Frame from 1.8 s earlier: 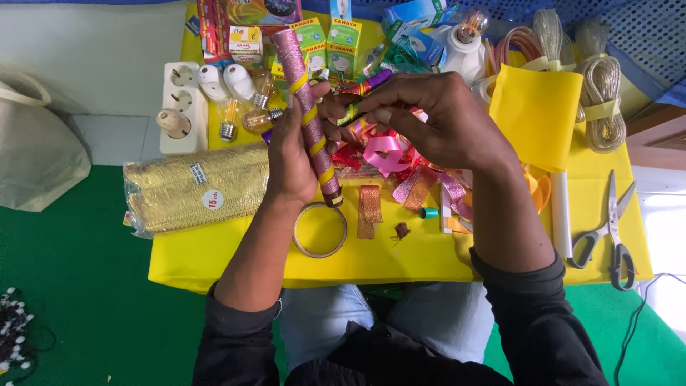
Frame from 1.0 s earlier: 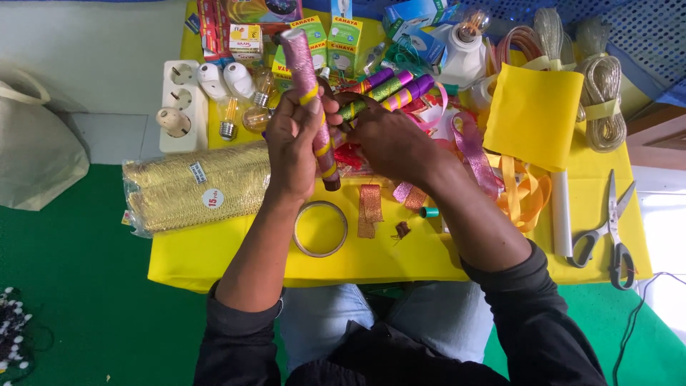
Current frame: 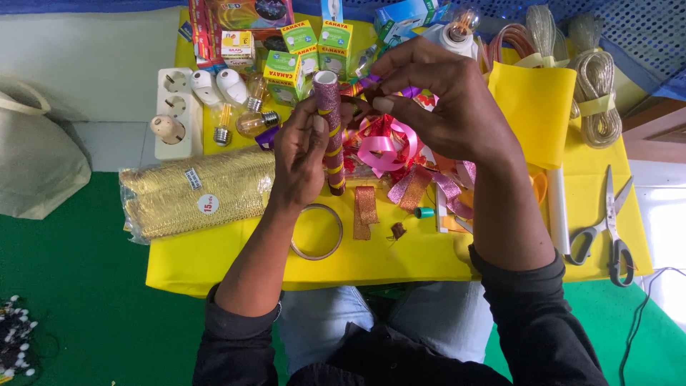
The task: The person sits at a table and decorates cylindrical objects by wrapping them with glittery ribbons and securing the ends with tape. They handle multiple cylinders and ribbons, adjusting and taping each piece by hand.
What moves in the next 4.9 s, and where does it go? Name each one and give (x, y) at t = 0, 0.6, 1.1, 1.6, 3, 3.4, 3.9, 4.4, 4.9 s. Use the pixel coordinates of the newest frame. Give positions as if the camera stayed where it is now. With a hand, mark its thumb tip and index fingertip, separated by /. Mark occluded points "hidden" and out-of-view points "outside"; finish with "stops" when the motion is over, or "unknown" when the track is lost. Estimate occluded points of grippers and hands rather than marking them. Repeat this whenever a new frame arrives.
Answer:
pink glitter tube with yellow spiral: (331, 131) (328, 136) (330, 139) (331, 143) (330, 153) (328, 153) (327, 154) (327, 155) (326, 163)
dark brown ribbon: (360, 93) (348, 98) (341, 105) (340, 109) (334, 121) (332, 121) (331, 123) (333, 126) (334, 141)
left hand: (325, 123)/(337, 98) (340, 128)/(323, 109) (324, 127)/(335, 102) (331, 131)/(335, 101) (333, 137)/(343, 117) (329, 135)/(340, 120) (326, 136)/(340, 126) (322, 135)/(342, 131) (321, 140)/(349, 130)
right hand: (376, 100)/(373, 93) (366, 102)/(349, 88) (354, 116)/(341, 83) (346, 124)/(341, 91) (339, 132)/(333, 111) (338, 131)/(331, 109) (337, 132)/(330, 112) (337, 132)/(333, 117) (339, 137)/(325, 110)

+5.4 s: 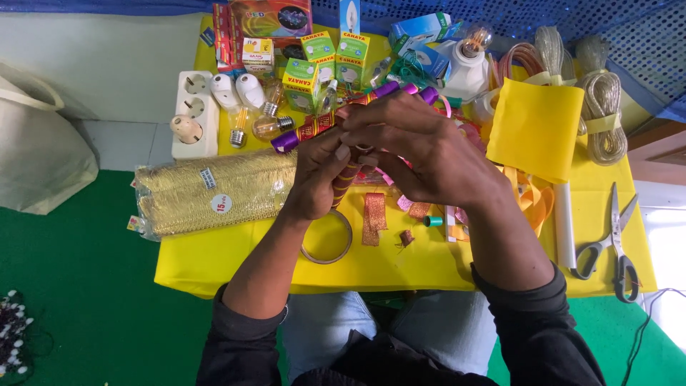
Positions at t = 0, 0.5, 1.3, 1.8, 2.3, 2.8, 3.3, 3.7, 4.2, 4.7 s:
pink glitter tube with yellow spiral: (346, 174) (363, 148) (347, 137) (343, 135) (349, 141) (347, 144) (344, 150) (339, 154) (358, 170) (356, 163)
dark brown ribbon: (357, 153) (361, 133) (359, 124) (359, 125) (367, 126) (360, 133) (358, 139) (359, 137) (374, 142) (368, 154)
left hand: (347, 149)/(372, 148) (352, 144)/(346, 126) (359, 141)/(341, 111) (348, 139)/(333, 108) (350, 148)/(351, 110) (360, 150)/(354, 114) (348, 152)/(354, 122) (341, 154)/(350, 132) (358, 174)/(374, 157) (354, 163)/(360, 134)
right hand: (368, 149)/(350, 139) (370, 136)/(355, 113) (368, 129)/(363, 87) (369, 133)/(377, 126) (367, 125)/(375, 111) (362, 136)/(363, 109) (372, 129)/(372, 125) (381, 138)/(373, 120) (382, 126)/(372, 118) (386, 122)/(365, 119)

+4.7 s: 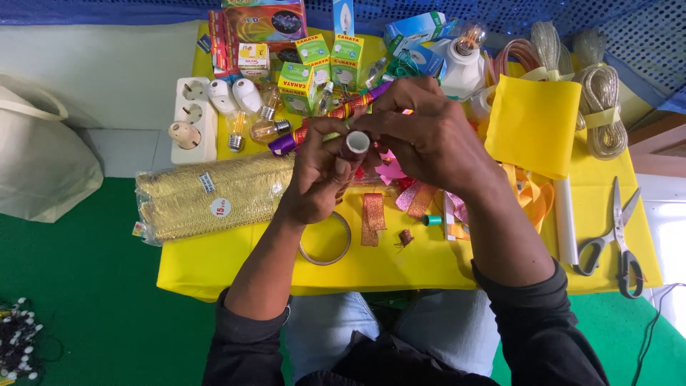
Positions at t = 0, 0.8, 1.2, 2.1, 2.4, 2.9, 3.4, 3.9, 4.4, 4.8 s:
pink glitter tube with yellow spiral: (349, 163) (348, 160) (338, 149) (333, 139) (333, 146) (337, 139) (336, 149) (336, 149) (336, 143) (340, 141)
dark brown ribbon: (361, 154) (360, 131) (348, 130) (345, 120) (344, 128) (347, 121) (345, 122) (340, 128) (342, 125) (347, 124)
left hand: (347, 163)/(354, 134) (342, 146)/(357, 124) (348, 150)/(336, 122) (325, 129)/(325, 114) (343, 145)/(331, 125) (339, 135)/(344, 112) (325, 132)/(327, 121) (347, 151)/(324, 126) (337, 142)/(335, 123) (333, 136)/(345, 116)
right hand: (378, 122)/(357, 120) (375, 121)/(362, 110) (361, 128)/(360, 120) (357, 127)/(359, 120) (354, 126)/(358, 122) (357, 124)/(361, 118) (357, 122)/(365, 119) (360, 122)/(359, 120) stops

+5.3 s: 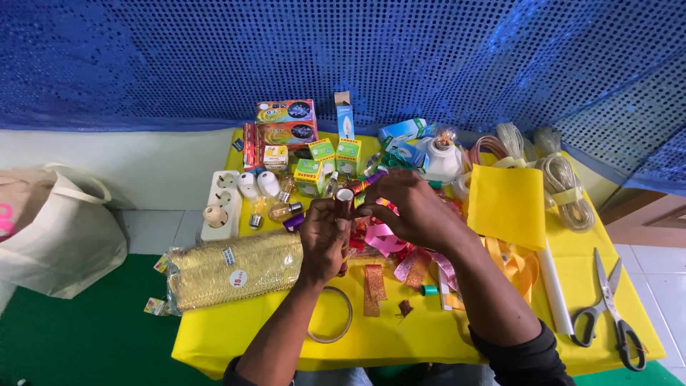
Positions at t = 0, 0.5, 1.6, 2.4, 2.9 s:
left hand: (343, 221)/(340, 209) (333, 211)/(344, 211) (342, 213)/(344, 205) (336, 212)/(340, 203) (334, 208)/(349, 206)
right hand: (365, 206)/(363, 205) (365, 205)/(361, 203) (365, 201)/(365, 197) (356, 198)/(352, 195) (356, 199)/(352, 195)

